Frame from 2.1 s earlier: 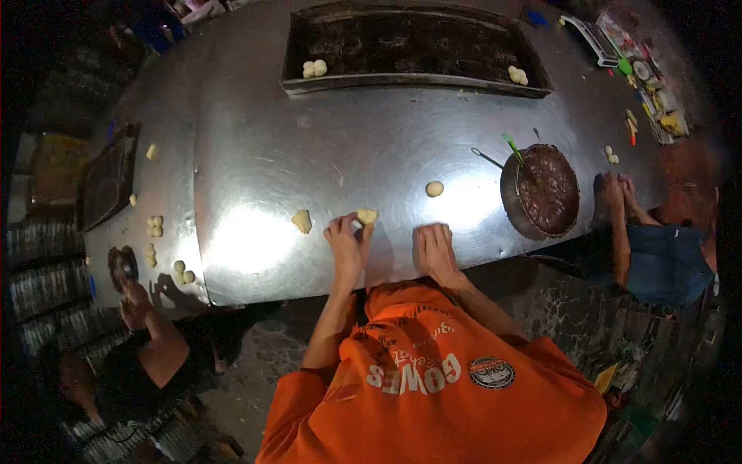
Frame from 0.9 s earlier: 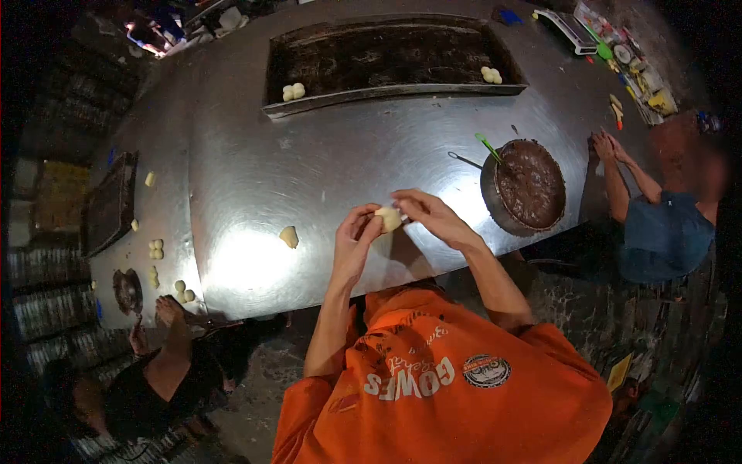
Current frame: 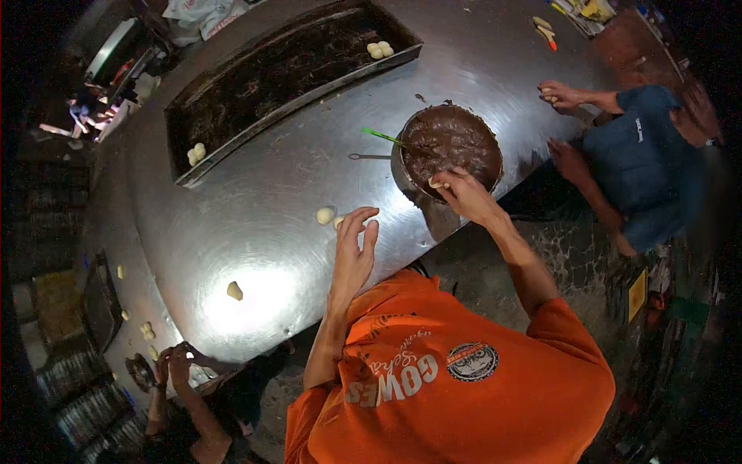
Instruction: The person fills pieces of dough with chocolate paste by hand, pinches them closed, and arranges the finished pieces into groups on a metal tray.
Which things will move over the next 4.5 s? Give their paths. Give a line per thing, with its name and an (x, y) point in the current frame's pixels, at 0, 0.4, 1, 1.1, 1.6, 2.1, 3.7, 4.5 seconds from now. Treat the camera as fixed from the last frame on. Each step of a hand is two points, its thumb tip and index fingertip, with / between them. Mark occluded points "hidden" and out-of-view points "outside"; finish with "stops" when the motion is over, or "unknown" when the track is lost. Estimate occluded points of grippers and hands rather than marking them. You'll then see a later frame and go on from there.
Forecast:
pale dough piece: (437, 182) (423, 201) (313, 234) (301, 250) (277, 269) hidden hidden hidden
pale dough piece: (234, 290) (234, 290) (234, 290) (234, 290) (234, 290) (234, 290) (306, 254) (433, 180)
left hand: (375, 224)/(378, 212) (388, 217)/(387, 197) (253, 265)/(254, 232) (253, 282)/(247, 246) (255, 295)/(254, 275) (262, 295)/(245, 289) (291, 262)/(291, 251) (360, 229)/(364, 221)
right hand: (441, 190)/(436, 181) (427, 194)/(418, 190) (316, 257)/(295, 234) (295, 263)/(274, 247) (261, 288)/(256, 280) (283, 272)/(281, 267) (315, 251)/(314, 237) (440, 188)/(431, 179)

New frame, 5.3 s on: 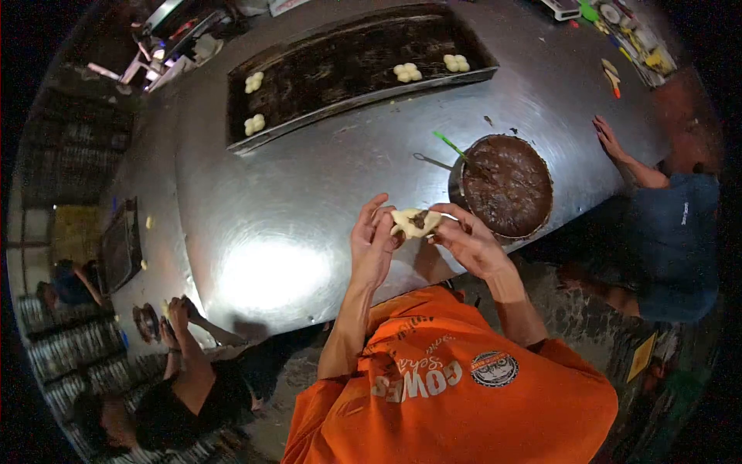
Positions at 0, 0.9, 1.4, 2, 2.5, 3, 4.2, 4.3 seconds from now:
pale dough piece: (415, 222) (277, 288) hidden hidden hidden (354, 239) hidden hidden
left hand: (392, 216)/(390, 198) (305, 277)/(294, 259) (295, 290)/(279, 281) (267, 310)/(262, 302) (297, 282)/(290, 271) (362, 243)/(358, 227) (363, 252)/(361, 225) (361, 244)/(357, 218)
right hand: (441, 228)/(431, 206) (312, 274)/(309, 264) (322, 283)/(315, 274) (313, 264)/(310, 258) (332, 252)/(328, 244) (392, 255)/(398, 240) (370, 251)/(362, 225) (369, 243)/(362, 219)

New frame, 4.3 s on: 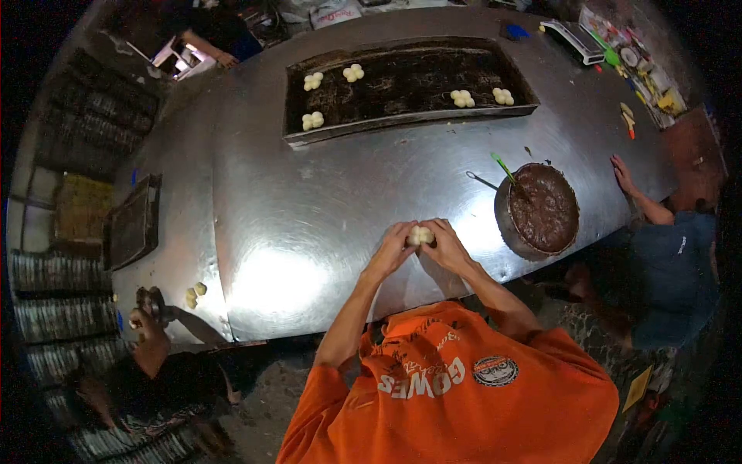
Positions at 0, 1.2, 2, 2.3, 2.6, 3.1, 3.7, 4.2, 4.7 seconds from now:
cluster of four dough balls: (421, 235) (354, 106) (346, 126) stops
cluster of four dough balls: (313, 81) (313, 81) (313, 81) (313, 81) (312, 77) (302, 75) (206, 163) stops
large dark metal baking tray: (406, 86) (406, 86) (406, 86) (406, 86) (406, 86) (406, 86) (406, 86) (390, 100) (385, 105)
left hand: (416, 247)/(416, 221) (363, 103)/(360, 94) (369, 70)/(351, 59) (360, 63)/(355, 60) (323, 70)/(303, 65) (315, 74)/(308, 69) (386, 104)/(375, 94) (380, 139)/(368, 135) (356, 149)/(343, 147)
right hand: (424, 246)/(421, 223) (435, 209)/(435, 199) (436, 214)/(435, 203) (436, 215)/(435, 205) (435, 215)/(436, 205) (436, 218)/(437, 207) (437, 212)/(439, 204) (437, 216)/(435, 213) (490, 188)/(488, 186)

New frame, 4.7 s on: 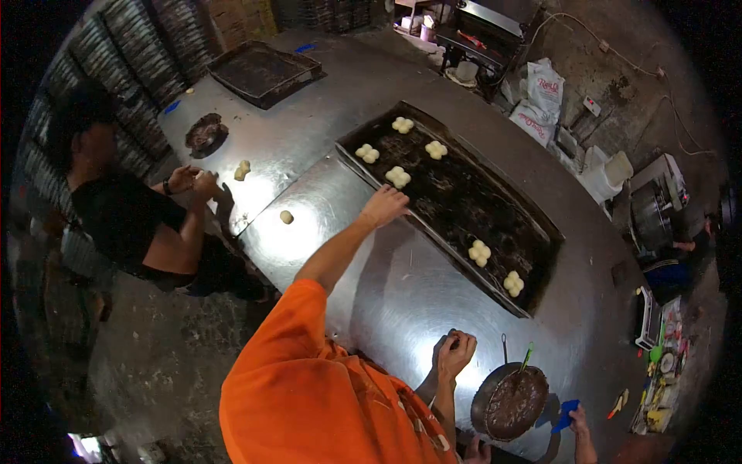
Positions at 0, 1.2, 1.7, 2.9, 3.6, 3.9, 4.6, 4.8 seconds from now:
large dark metal baking tray: (454, 203) (379, 165) stops
left hand: (398, 205)/(393, 194) (317, 270)/(318, 246) (315, 270)/(316, 248) (352, 301)/(347, 307) (342, 287)/(340, 297) (338, 279)/(332, 294) (333, 270)/(330, 286) (331, 270)/(332, 287)
right hand: (445, 327)/(445, 325) (350, 324)/(357, 316) (431, 300)/(418, 272) (420, 287)/(406, 254) (413, 275)/(399, 242) (409, 270)/(395, 239) (405, 261)/(392, 232) (403, 260)/(392, 233)

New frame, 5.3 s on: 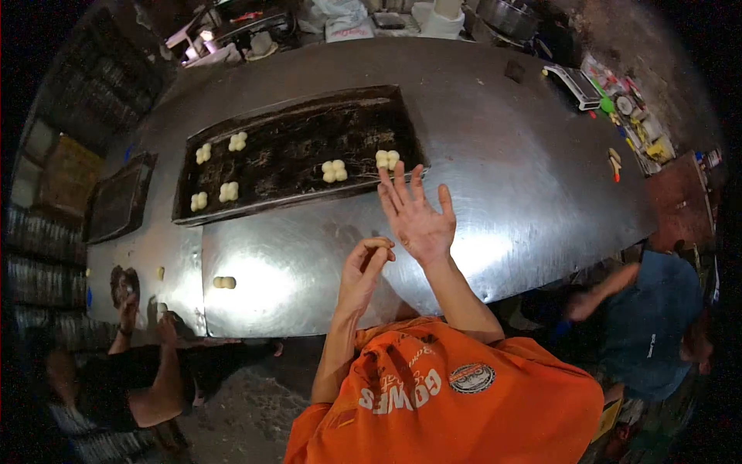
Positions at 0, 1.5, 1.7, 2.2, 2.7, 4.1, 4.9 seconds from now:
left hand: (383, 249)/(389, 248) (312, 273)/(312, 277) (303, 289)/(311, 294) (297, 294)/(298, 299) stops
right hand: (444, 182)/(419, 166) (391, 221)/(370, 224) (372, 269)/(370, 249) (361, 281)/(358, 253) stops

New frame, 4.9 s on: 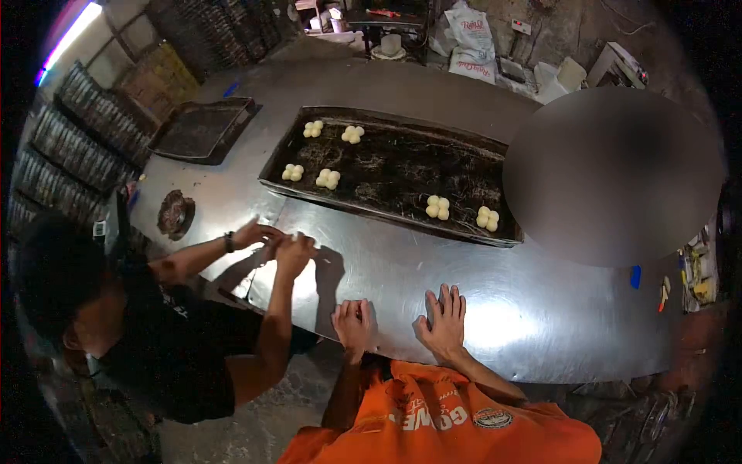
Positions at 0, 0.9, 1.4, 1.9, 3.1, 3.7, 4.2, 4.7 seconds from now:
cluster of four dough balls: (488, 218) (488, 218) (488, 218) (488, 218) (488, 218) (499, 246) (421, 220) (365, 221)
large dark metal baking tray: (394, 174) (394, 174) (394, 174) (394, 174) (404, 233) (395, 255) (377, 256) (369, 255)
left hand: (363, 302)/(361, 307) (366, 302)/(362, 305) (384, 276)/(380, 274) (401, 203)/(394, 180) (394, 298)/(375, 294) (400, 326)/(381, 323) (402, 328)/(384, 326) (394, 329)/(383, 328)
right hand: (424, 318)/(433, 293) (425, 318)/(433, 293) (425, 319)/(434, 293) (425, 318)/(434, 292) (495, 285)/(500, 270) (490, 257)/(490, 231) (416, 228)/(416, 211) (362, 223)/(373, 193)

